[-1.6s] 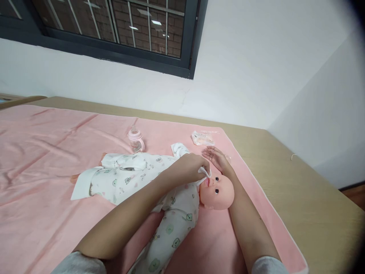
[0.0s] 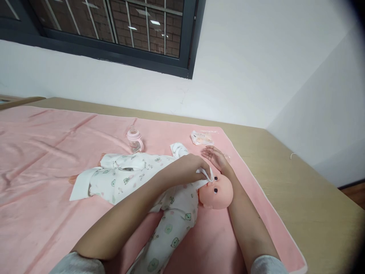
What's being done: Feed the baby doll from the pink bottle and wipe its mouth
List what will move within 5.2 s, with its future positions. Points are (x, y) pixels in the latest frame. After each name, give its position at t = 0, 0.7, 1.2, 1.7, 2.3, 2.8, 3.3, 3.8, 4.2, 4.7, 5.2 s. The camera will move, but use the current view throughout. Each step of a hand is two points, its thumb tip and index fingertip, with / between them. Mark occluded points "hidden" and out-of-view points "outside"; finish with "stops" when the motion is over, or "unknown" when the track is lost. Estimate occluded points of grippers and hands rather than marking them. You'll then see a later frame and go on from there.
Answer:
white wipe: (204, 177) (200, 154) (204, 153) (219, 149) (205, 135) stops
pink baby bottle: (135, 140) (135, 140) (135, 140) (135, 140) (135, 140) (135, 140) (131, 141) (134, 140) (135, 138) (172, 129) (201, 147)
clear bottle cap: (228, 158) (228, 158) (228, 158) (228, 158) (228, 158) (228, 158) (228, 158) (227, 158) (228, 159) (245, 138) hidden
left hand: (204, 178)/(210, 181) (197, 153)/(201, 155) (190, 146)/(196, 142) (154, 126)/(159, 128) (140, 122)/(146, 123) (130, 122)/(127, 115) (134, 140)/(126, 127) (137, 146)/(133, 133) (138, 141)/(133, 131) (174, 136)/(167, 112) (199, 162)/(201, 130)
right hand: (209, 150)/(207, 147) (216, 143)/(212, 137) (210, 151)/(209, 145) (222, 146)/(219, 143) (210, 139)/(208, 130) (231, 146)/(227, 143) (221, 158)/(229, 149) (221, 159)/(234, 149) (222, 156)/(233, 148) (229, 136)/(240, 127) (218, 150)/(223, 127)

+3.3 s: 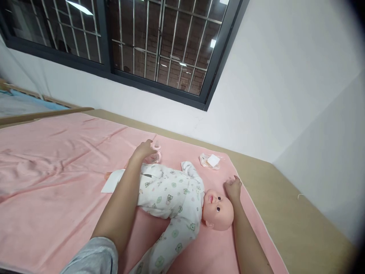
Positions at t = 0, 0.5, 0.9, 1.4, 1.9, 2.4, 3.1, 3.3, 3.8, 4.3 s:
pink baby bottle: (155, 152) (157, 152) (158, 150) (192, 150) (212, 167) (212, 168) (209, 173) (209, 172) (212, 174) (212, 176)
clear bottle cap: (230, 182) (231, 182) (232, 182) (242, 164) (229, 166) (222, 166) (214, 170) (213, 167) (207, 164) (205, 164)
left hand: (156, 152)/(152, 141) (157, 158)/(155, 147) (159, 154)/(157, 144) (191, 155)/(188, 136) (209, 178)/(213, 154) (208, 178)/(214, 155) (208, 183)/(219, 162) (210, 182)/(219, 161) (214, 185)/(217, 164) (214, 187)/(218, 168)
right hand: (227, 183)/(235, 175) (227, 184)/(239, 177) (227, 181)/(239, 176) (235, 163)/(245, 157) (225, 170)/(230, 155) (225, 170)/(228, 158) (227, 177)/(229, 162) (227, 178)/(231, 156) (203, 190)/(234, 155) (205, 189)/(228, 158)

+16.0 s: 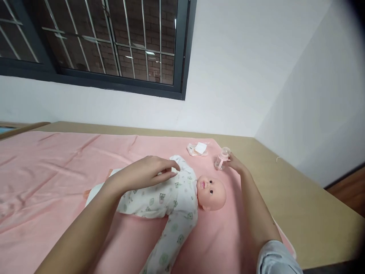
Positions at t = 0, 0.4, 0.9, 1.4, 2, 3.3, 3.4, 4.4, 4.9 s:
pink baby bottle: (222, 160) (214, 151) (189, 152) (176, 152) (178, 158) (180, 163) (177, 157) (128, 152) (124, 156)
clear bottle cap: (225, 152) (216, 142) (196, 140) (189, 149) (189, 153) (190, 156) (196, 149) (211, 159) (212, 163)
left hand: (175, 172)/(179, 175) (173, 155)/(176, 158) (184, 167)/(186, 148) (173, 162)/(179, 146) (172, 167)/(187, 151) (172, 169)/(187, 155) (172, 164)/(182, 149) (130, 158)/(126, 147) (127, 160)/(124, 150)
right hand: (222, 163)/(223, 151) (213, 154)/(215, 144) (190, 164)/(190, 146) (190, 165)/(192, 140) (185, 167)/(185, 152) (187, 169)/(187, 157) (195, 161)/(198, 148) (211, 155)/(214, 157) (220, 155)/(216, 158)

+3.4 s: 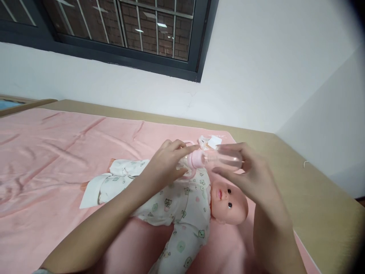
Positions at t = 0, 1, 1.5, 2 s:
pink baby bottle: (191, 160) (131, 141) (127, 144) (127, 145)
left hand: (182, 164)/(197, 146) (134, 148)/(130, 135) (130, 150)/(128, 137) (128, 153)/(126, 135)
right hand: (217, 168)/(222, 149) (227, 152)/(228, 154) (239, 154)/(231, 155) (240, 154)/(233, 155)

